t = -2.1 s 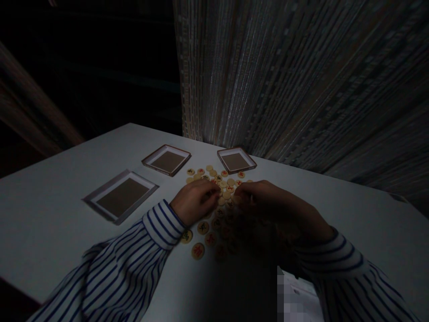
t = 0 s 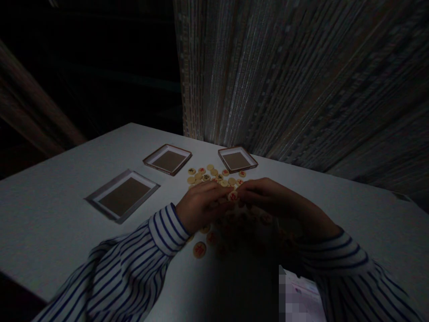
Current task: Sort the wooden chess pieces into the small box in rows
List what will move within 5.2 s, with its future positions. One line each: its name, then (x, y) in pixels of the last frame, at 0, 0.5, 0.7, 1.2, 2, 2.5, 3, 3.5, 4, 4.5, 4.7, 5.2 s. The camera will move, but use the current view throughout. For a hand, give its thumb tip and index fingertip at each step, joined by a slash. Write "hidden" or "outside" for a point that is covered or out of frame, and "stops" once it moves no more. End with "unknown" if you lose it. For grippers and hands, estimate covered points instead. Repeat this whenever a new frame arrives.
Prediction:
left hand: (230, 204)/(236, 190) (232, 203)/(236, 190) (232, 201)/(236, 189) (233, 204)/(230, 185) (224, 183)/(218, 180) (213, 174)/(209, 172) (213, 174)/(209, 173) (213, 175)/(210, 173) (213, 181)/(213, 176) (215, 185)/(218, 181) (213, 182)/(215, 178) (214, 182)/(216, 178)
right hand: (238, 196)/(240, 205) (244, 198)/(243, 205) (249, 196)/(247, 200) (241, 202)/(227, 193) (247, 202)/(244, 199) (254, 206)/(252, 206) (251, 203)/(251, 208) (248, 207)/(247, 207) (257, 197)/(251, 194) (247, 197)/(251, 198) stops

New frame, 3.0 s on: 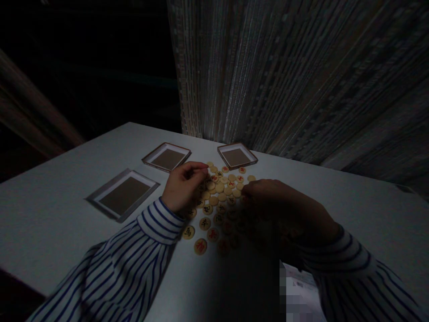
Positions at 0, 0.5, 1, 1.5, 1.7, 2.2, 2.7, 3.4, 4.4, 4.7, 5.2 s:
round wooden chess piece with red character: (251, 179) (251, 179) (251, 179) (251, 179) (251, 179) (251, 179) (241, 187) (235, 185) (233, 190) (235, 188) (247, 176)
left hand: (212, 171)/(208, 170) (212, 171)/(209, 170) (212, 178)/(212, 173) (214, 182)/(217, 178) (212, 178)/(214, 174) (213, 178)/(215, 175) (213, 179)/(216, 176) (220, 186)/(222, 180) (229, 196)/(230, 188) (228, 197)/(229, 188) (227, 196)/(227, 189)
right hand: (251, 199)/(251, 204) (248, 203)/(248, 203) (257, 193)/(252, 190) (248, 193)/(251, 194) (249, 192)/(253, 195) (250, 192)/(252, 192) (243, 191)/(241, 191) (237, 188)/(232, 185) (236, 191)/(230, 189) (239, 190)/(231, 185) (249, 177)/(240, 174)

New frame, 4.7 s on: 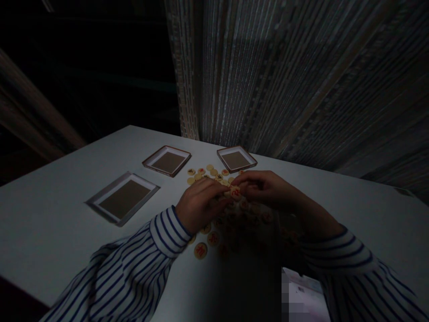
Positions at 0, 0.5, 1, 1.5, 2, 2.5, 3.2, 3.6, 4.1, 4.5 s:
round wooden chess piece with red character: (235, 192) (247, 179) (251, 182) hidden hidden hidden hidden hidden hidden hidden
left hand: (229, 201)/(230, 192) (227, 200)/(227, 193) (229, 200)/(228, 193) (228, 199)/(229, 193) (227, 197)/(227, 191) (223, 194)/(226, 189) (223, 194)/(225, 189) (223, 194)/(225, 190) (224, 195)/(226, 190) (227, 198)/(227, 188)
right hand: (240, 194)/(231, 188) (249, 180)/(240, 177) (250, 181)/(248, 182) (250, 186)/(251, 191) (254, 191)/(254, 193) (246, 197)/(240, 198) (240, 200)/(237, 198) (238, 194)/(235, 191) (236, 187)/(234, 188) (233, 189)/(232, 188)

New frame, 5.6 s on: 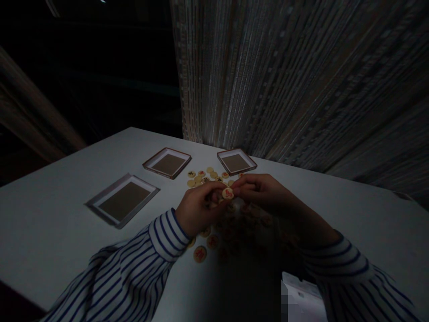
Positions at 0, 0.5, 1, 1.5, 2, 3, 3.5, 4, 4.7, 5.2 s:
round wooden chess piece with red character: (228, 193) (221, 191) (220, 192) (219, 187) (221, 187) (311, 200) hidden hidden hidden hidden
round wooden chess piece with red character: hidden hidden hidden (248, 182) (281, 205) (326, 202) (329, 222) (328, 227) hidden hidden
left hand: (228, 200)/(227, 190) (228, 195)/(221, 186) (228, 189)/(220, 187) (226, 186)/(220, 182) (227, 189)/(221, 183) (336, 199)/(321, 194) (327, 219)/(328, 219) (304, 224)/(297, 229) (296, 234)/(294, 243) (295, 235)/(292, 243)
right hand: (231, 195)/(232, 193) (234, 186)/(235, 189) (237, 182)/(236, 185) (249, 181)/(245, 182) (285, 212)/(274, 206) (335, 212)/(313, 194) (336, 231)/(316, 214) (335, 234)/(324, 229) (322, 243)/(317, 243) (315, 243)/(316, 245)

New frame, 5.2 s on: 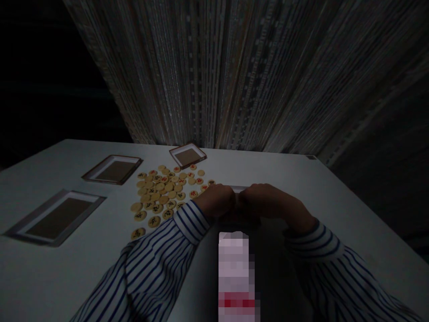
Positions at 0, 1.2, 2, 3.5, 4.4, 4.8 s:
left hand: (230, 203)/(231, 210) (230, 202)/(230, 209) (230, 198)/(231, 204) (179, 160)/(182, 158) (184, 183)/(187, 186) (182, 181)/(185, 184)
right hand: (244, 204)/(247, 206) (248, 207)/(246, 210) (251, 205)/(247, 208) (220, 171)/(218, 171) (225, 176)/(220, 172) (226, 178)/(220, 173)

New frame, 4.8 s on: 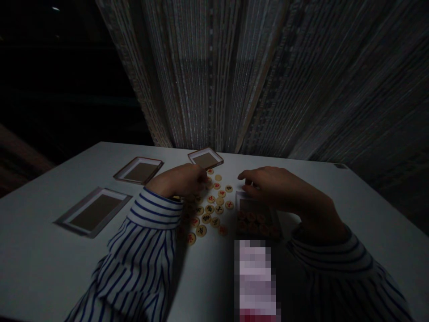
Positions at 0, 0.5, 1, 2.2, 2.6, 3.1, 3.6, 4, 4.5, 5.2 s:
round wooden chess piece with red character: hidden hidden hidden hidden hidden (231, 172) (238, 165) (243, 160) (245, 166) (258, 170)
left hand: (201, 186)/(204, 189) (208, 183)/(212, 183) (222, 191)/(218, 188) (224, 193)/(220, 191) (226, 185)/(221, 184) (232, 176)/(233, 169) (241, 170)/(241, 161) (244, 168)/(244, 157) (241, 163)/(245, 162) (257, 170)/(255, 167)
right hand: (246, 186)/(240, 180) (246, 186)/(239, 180) (245, 186)/(239, 180) (243, 190)/(239, 184) (244, 188)/(240, 182) (246, 178)/(244, 178) (246, 163)/(241, 168) (250, 162)/(241, 161) (251, 164)/(240, 164) (263, 181)/(254, 168)

